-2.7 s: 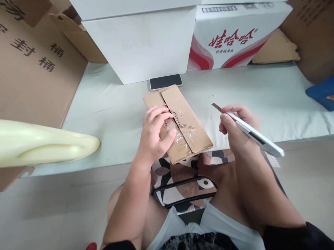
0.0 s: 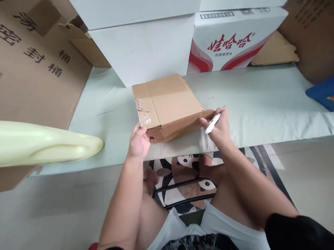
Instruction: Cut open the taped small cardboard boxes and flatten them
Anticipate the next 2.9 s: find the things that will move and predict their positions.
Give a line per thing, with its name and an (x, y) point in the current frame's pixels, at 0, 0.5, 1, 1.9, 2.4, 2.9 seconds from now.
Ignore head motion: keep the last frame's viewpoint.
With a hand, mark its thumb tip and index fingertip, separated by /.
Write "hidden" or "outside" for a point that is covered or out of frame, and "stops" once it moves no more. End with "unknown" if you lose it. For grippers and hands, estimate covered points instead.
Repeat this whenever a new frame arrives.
small brown cardboard box: (168, 108) (169, 124) (155, 123) (233, 99) outside (263, 48)
white utility knife: (213, 123) (231, 123) (211, 129) (305, 139) outside hidden
left hand: (148, 126)/(152, 121) (141, 130)/(136, 125) (116, 119)/(130, 117) (146, 118)/(148, 115) (150, 120)/(153, 120) (131, 125)/(137, 125)
right hand: (198, 119)/(215, 114) (209, 116)/(219, 115) (196, 124)/(210, 117) (260, 115)/(267, 123) outside unknown

